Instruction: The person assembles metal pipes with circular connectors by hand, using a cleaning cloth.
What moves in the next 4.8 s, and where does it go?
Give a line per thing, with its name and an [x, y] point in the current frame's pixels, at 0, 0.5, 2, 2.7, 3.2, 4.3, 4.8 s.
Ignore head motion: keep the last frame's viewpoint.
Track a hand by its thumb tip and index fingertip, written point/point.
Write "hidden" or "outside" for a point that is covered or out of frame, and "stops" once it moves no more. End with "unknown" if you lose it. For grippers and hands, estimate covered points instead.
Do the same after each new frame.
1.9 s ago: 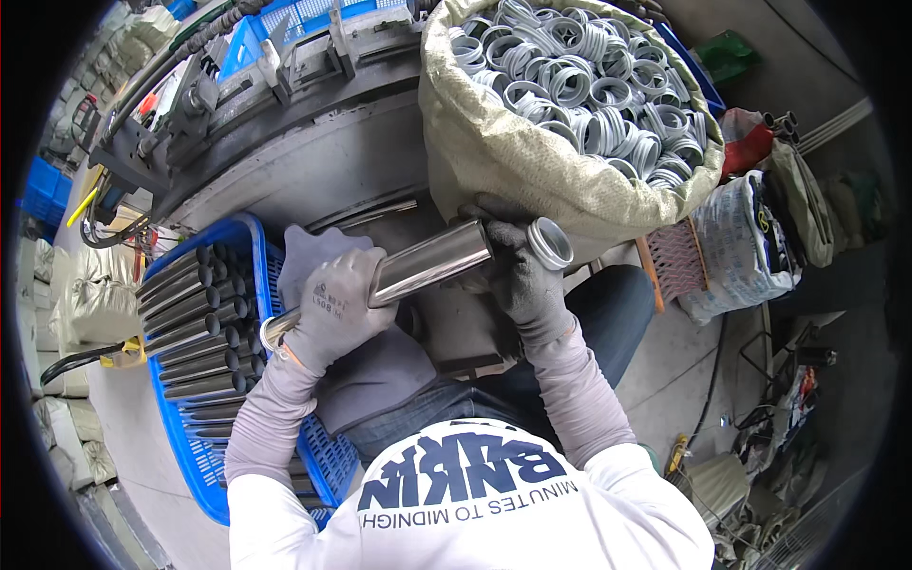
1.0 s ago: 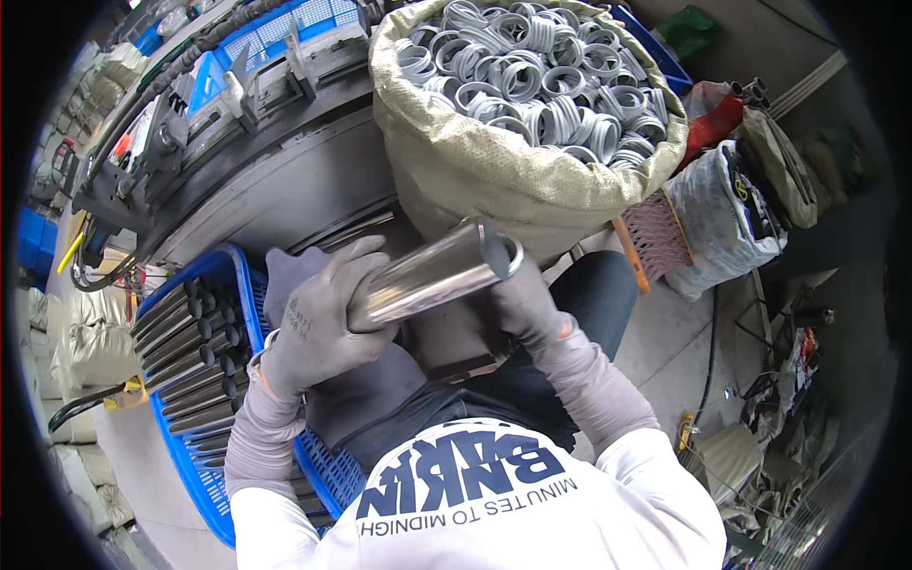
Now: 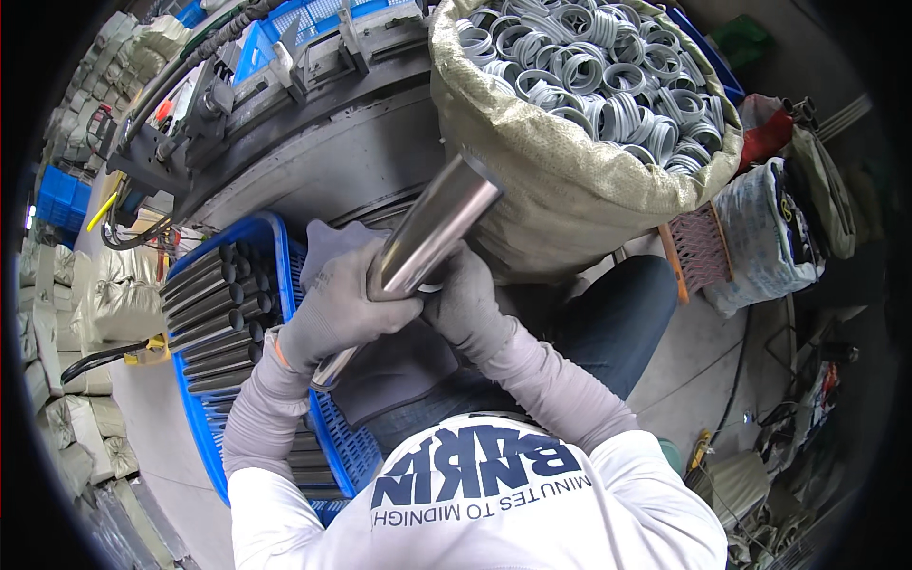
shiny steel pipe: [396, 271] [406, 280] [393, 300] [355, 296] [283, 111] [312, 42] [312, 42]
grey threaded ring connector: [430, 282] [453, 287] [490, 263] [418, 263] [395, 40] hidden hidden
left hand: [412, 309]/[409, 261] [414, 303]/[403, 249] [400, 316]/[396, 283] [363, 329]/[366, 283] [281, 137]/[271, 93] [338, 180]/[327, 140] [306, 294]/[286, 262]
right hand: [398, 286]/[412, 236] [462, 240]/[435, 234] [475, 240]/[456, 236] [426, 329]/[429, 197] [473, 267]/[488, 209] [491, 291]/[490, 267] [494, 301]/[490, 285]

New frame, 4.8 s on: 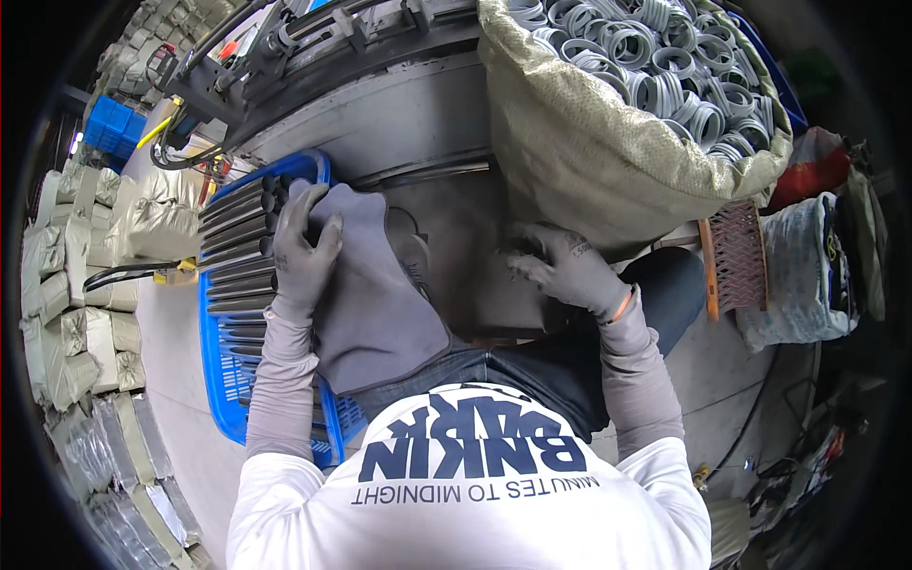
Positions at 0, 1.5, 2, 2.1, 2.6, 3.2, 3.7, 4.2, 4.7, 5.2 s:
shiny steel pipe: [425, 172] [425, 172] [420, 190] [433, 186] [349, 177] [362, 217] [363, 235] [390, 233] [372, 230] [381, 232]
grey threaded ring connector: hidden hidden hidden hidden hidden [634, 61] [503, 200] [498, 199] [500, 199] [500, 191]
left hand: [333, 222]/[320, 189] [306, 246]/[309, 230] [312, 217]/[313, 203] [313, 218]/[313, 201] [370, 216]/[364, 145] [369, 239]/[366, 197] [381, 255]/[369, 214] [397, 257]/[394, 213] [378, 249]/[377, 205] [388, 252]/[384, 208]
right hand: [515, 262]/[515, 248] [492, 184]/[498, 186] [470, 203]/[471, 212] [471, 204]/[475, 211] [480, 182]/[479, 177] [623, 47]/[655, 37] [522, 172]/[484, 164] [505, 178]/[481, 171] [505, 187]/[485, 167] [494, 174]/[495, 160]

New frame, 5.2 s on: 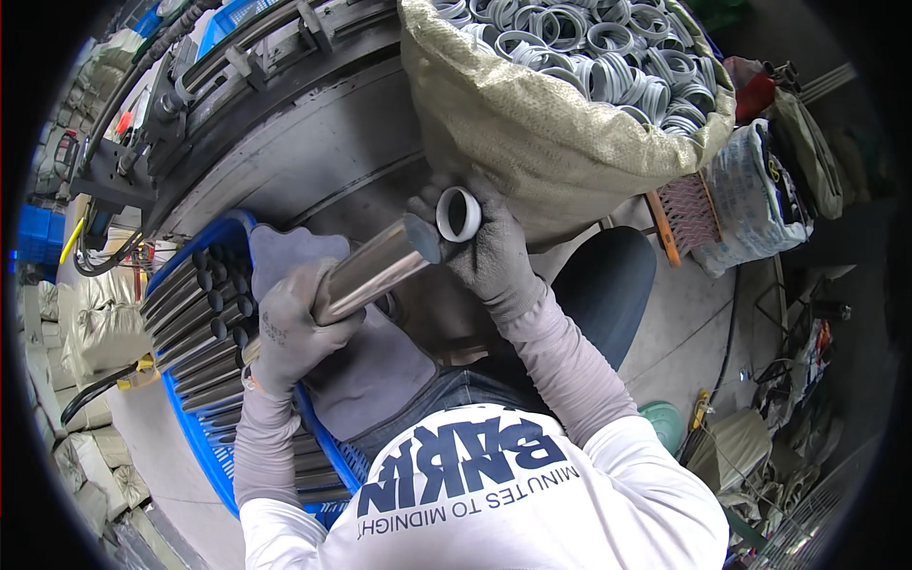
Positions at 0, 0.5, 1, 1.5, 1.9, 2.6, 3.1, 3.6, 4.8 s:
shiny steel pipe: [342, 291] [353, 290] [348, 296] [344, 298] [296, 264] [350, 267] [353, 269] [349, 269] [362, 289]
grey threaded ring connector: [457, 214] [429, 240] [403, 258] [435, 267] [360, 305] [214, 385] [222, 380] [230, 373] [225, 362]
grey threaded ring connector: hidden hidden hidden hidden hidden [568, 56] [643, 107] [530, 200] [493, 235]
left hand: [357, 310]/[339, 265] [366, 309]/[351, 265] [374, 309]/[357, 266] [377, 310]/[360, 270] [241, 299]/[262, 232] [353, 292]/[338, 251] [357, 295]/[341, 255] [350, 300]/[338, 252] [373, 304]/[366, 264]
right hand: [449, 198]/[443, 180] [446, 210]/[428, 205] [443, 219]/[421, 217] [435, 224]/[422, 230] [461, 234]/[458, 206] [604, 43]/[583, 45] [678, 101]/[640, 79] [541, 189]/[517, 138] [496, 213]/[465, 202]

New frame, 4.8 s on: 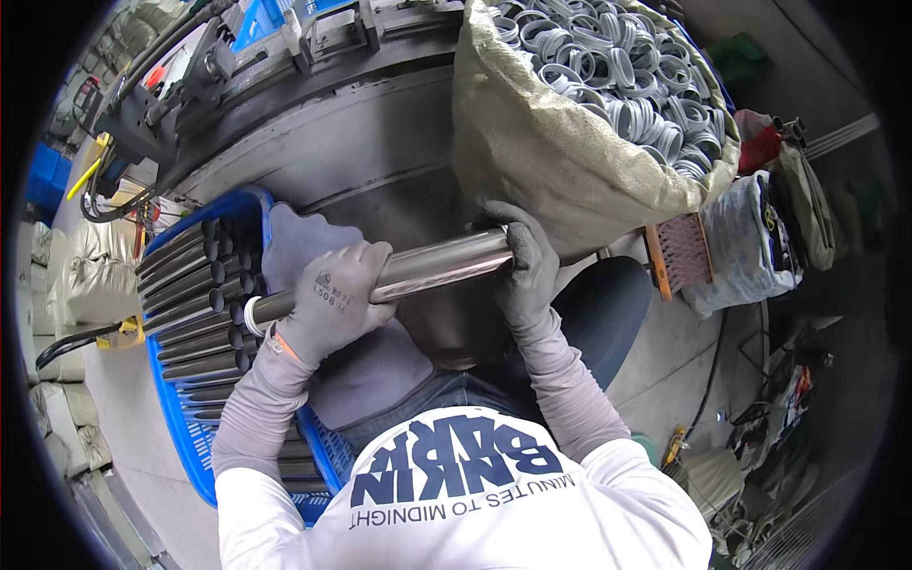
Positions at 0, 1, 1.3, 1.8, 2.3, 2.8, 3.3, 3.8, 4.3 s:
shiny steel pipe: [382, 278] [370, 255] [364, 248] [311, 21] [323, 14] stops
shiny steel pipe: hidden hidden hidden hidden hidden [180, 324] [208, 377] [301, 277] [359, 271]
grey threaded ring connector: [254, 316] [245, 298] [238, 295] [197, 84] [224, 62] [226, 58] stops
grey threaded ring connector: [510, 245] [491, 218] [493, 208] outside outside outside stops
grey threaded ring connector: hidden hidden hidden hidden hidden hidden hidden [624, 57] [528, 238]
left hand: [386, 296]/[386, 256] [371, 284]/[370, 231] [358, 280]/[361, 228] [314, 26]/[314, 1] [338, 27]/outside [201, 331]/[196, 311] [222, 379]/[203, 346] [319, 281]/[316, 207] [389, 282]/[383, 238]
right hand: [518, 225]/[489, 212] [493, 194]/[482, 195] [511, 185]/[478, 188] [495, 251]/[491, 240] [499, 257]/[494, 242] [505, 250]/[498, 240] [644, 172]/[640, 141] [615, 86]/[617, 45] [556, 204]/[500, 205]

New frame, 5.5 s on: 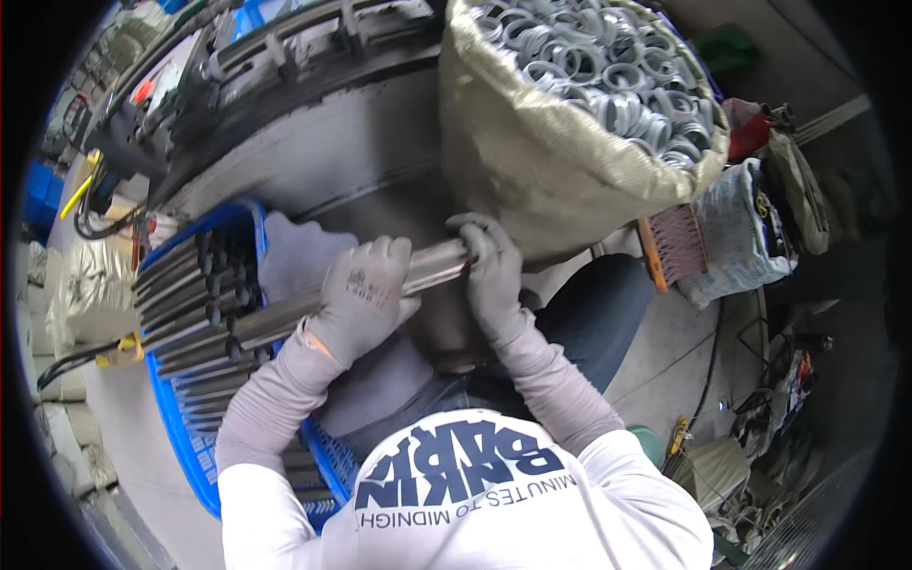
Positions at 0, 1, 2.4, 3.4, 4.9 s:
shiny steel pipe: [356, 292] [328, 215] [387, 284] [375, 285] [308, 12]
grey threaded ring connector: [469, 254] hidden [257, 334] [252, 327] [210, 71]
grey threaded ring connector: hidden [567, 32] [527, 215] [492, 248] outside
left hand: [406, 300]/[401, 261] [339, 248]/[314, 185] [377, 307]/[376, 263] [384, 299]/[383, 261] [313, 20]/[316, 5]
right hand: [466, 231]/[453, 225] [573, 36]/[575, 24] [525, 242]/[542, 182] [496, 225]/[478, 220] [670, 90]/[657, 61]

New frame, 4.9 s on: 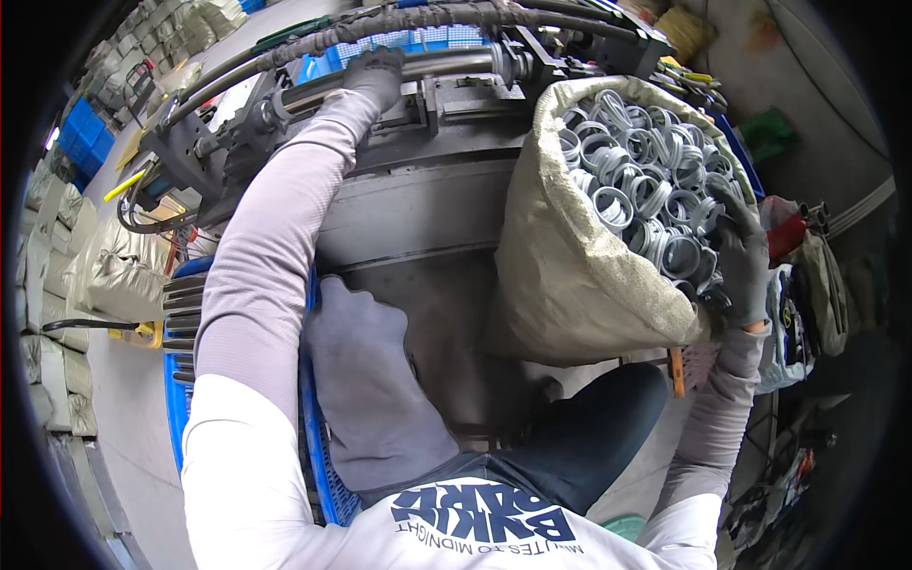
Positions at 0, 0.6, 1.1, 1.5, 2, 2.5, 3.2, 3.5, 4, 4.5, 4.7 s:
shiny steel pipe: hidden [204, 352] [214, 390] [322, 387] [383, 388] [372, 385] [395, 315] [418, 353] [424, 352] [433, 381] [435, 384]
grey threaded ring connector: hidden [736, 254] [495, 357] [506, 357] [489, 370] [472, 370] [358, 399] [301, 410] [305, 408] [309, 401] [306, 399]
grey threaded ring connector: hidden hidden hidden hidden hidden hidden [651, 196] [640, 188] [639, 298] [566, 356] [563, 368]
left hand: [390, 78]/[394, 61] [232, 359]/[229, 329] [233, 391]/[224, 370] [354, 389]/[354, 356] [443, 389]/[441, 363] [449, 388]/[459, 352] [385, 349]/[383, 297] [414, 378]/[411, 342] [416, 379]/[416, 343] [416, 402]/[427, 368] [421, 401]/[431, 367]
right hand: [722, 219]/[715, 188] [736, 271]/[739, 242] [518, 327]/[470, 326] [529, 326]/[479, 330] [497, 346]/[471, 340] [475, 344]/[466, 340] [657, 187]/[681, 164] [633, 196]/[648, 155] [616, 320]/[663, 253] [577, 373]/[574, 338] [560, 379]/[561, 327]

